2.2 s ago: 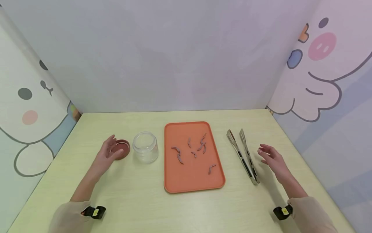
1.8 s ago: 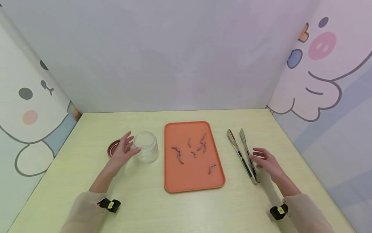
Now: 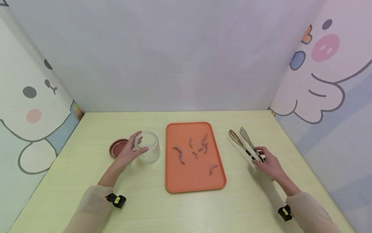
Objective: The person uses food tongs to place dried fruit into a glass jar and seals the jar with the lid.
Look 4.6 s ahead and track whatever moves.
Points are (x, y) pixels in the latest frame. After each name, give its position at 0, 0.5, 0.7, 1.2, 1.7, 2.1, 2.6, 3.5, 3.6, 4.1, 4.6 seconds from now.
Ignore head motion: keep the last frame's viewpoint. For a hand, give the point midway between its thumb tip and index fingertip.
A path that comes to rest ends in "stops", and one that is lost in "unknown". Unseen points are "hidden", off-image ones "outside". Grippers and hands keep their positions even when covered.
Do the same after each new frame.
metal food tongs: (249, 150) (244, 144) (238, 144) (225, 146) (210, 152) (204, 152) (204, 151) (208, 150) (208, 149) (208, 142) (193, 138)
dried fruit strip: (191, 143) (191, 143) (191, 143) (191, 143) (191, 143) (191, 143) (191, 142) (194, 140) (194, 139) (191, 131) (171, 125)
right hand: (256, 155) (250, 153) (245, 153) (232, 155) (216, 161) (211, 160) (210, 159) (215, 159) (216, 158) (215, 152) (201, 148)

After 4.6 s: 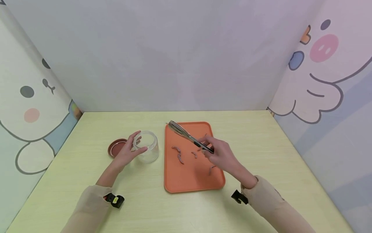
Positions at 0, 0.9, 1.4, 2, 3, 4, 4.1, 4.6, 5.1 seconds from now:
metal food tongs: (192, 138) (167, 144) (169, 142) (192, 140) (195, 155) (194, 156) (194, 156) (197, 151) (203, 145)
dried fruit strip: (170, 125) (146, 134) (152, 156) stops
dried fruit strip: (176, 149) (176, 149) (176, 149) (176, 149) (176, 149) (175, 149) (175, 149) (179, 144) (184, 135)
right hand: (200, 148) (178, 154) (179, 151) (199, 150) (204, 164) (202, 164) (202, 165) (206, 161) (211, 154)

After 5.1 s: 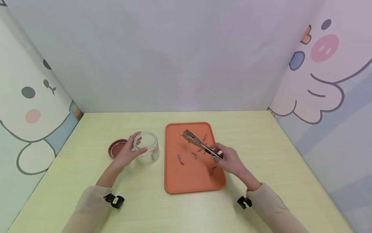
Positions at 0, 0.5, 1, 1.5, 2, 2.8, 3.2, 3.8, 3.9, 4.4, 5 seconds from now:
metal food tongs: (203, 146) (202, 137) (194, 135) (182, 140) (171, 143) (167, 141) (180, 140) (199, 146) (201, 148) (210, 155) (213, 161)
dried fruit strip: (184, 135) (181, 126) (170, 123) (157, 129) (146, 133) hidden hidden hidden hidden hidden hidden
right hand: (211, 155) (210, 147) (203, 144) (191, 150) (181, 152) (177, 150) (188, 150) (207, 156) (209, 158) (218, 164) (222, 170)

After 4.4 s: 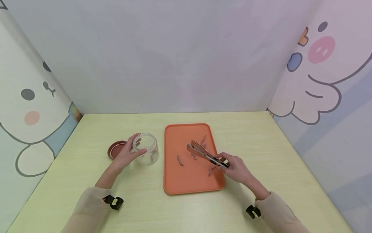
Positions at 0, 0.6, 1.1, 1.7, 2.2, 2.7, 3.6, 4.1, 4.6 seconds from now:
metal food tongs: (209, 156) (212, 161) (211, 163) (211, 163) (213, 155) (210, 143) (189, 139) (174, 143) (162, 143)
short dried fruit strip: (194, 156) (194, 156) (194, 155) (194, 155) (196, 146) (192, 132) (168, 129) (152, 134) (141, 135)
right hand: (217, 165) (221, 170) (221, 173) (222, 174) (221, 165) (218, 153) (198, 148) (183, 151) (173, 151)

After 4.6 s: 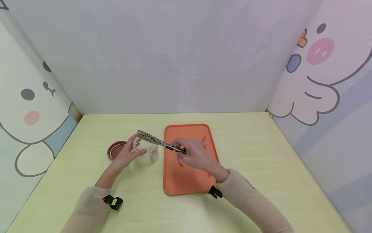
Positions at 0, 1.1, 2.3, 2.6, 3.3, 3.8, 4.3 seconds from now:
metal food tongs: (162, 143) (181, 139) (199, 154) (198, 161) (196, 167) (196, 169) (199, 164)
short dried fruit strip: (141, 135) (148, 147) stops
right hand: (173, 151) (190, 148) (209, 163) (208, 170) (205, 176) (205, 178) (208, 174)

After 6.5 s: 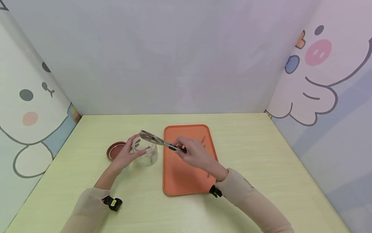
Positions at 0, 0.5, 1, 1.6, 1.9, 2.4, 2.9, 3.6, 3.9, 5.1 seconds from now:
metal food tongs: (163, 142) (166, 141) (187, 131) (209, 139) (214, 148) (218, 153) (216, 152) (215, 150) (215, 148) (197, 143)
dried fruit strip: (199, 151) (199, 151) (199, 151) (199, 151) (199, 151) (199, 151) (199, 151) (198, 148) (198, 145) (177, 139)
right hand: (174, 151) (175, 149) (195, 140) (218, 148) (224, 156) (229, 159) (227, 155) (225, 156) (226, 154) (208, 151)

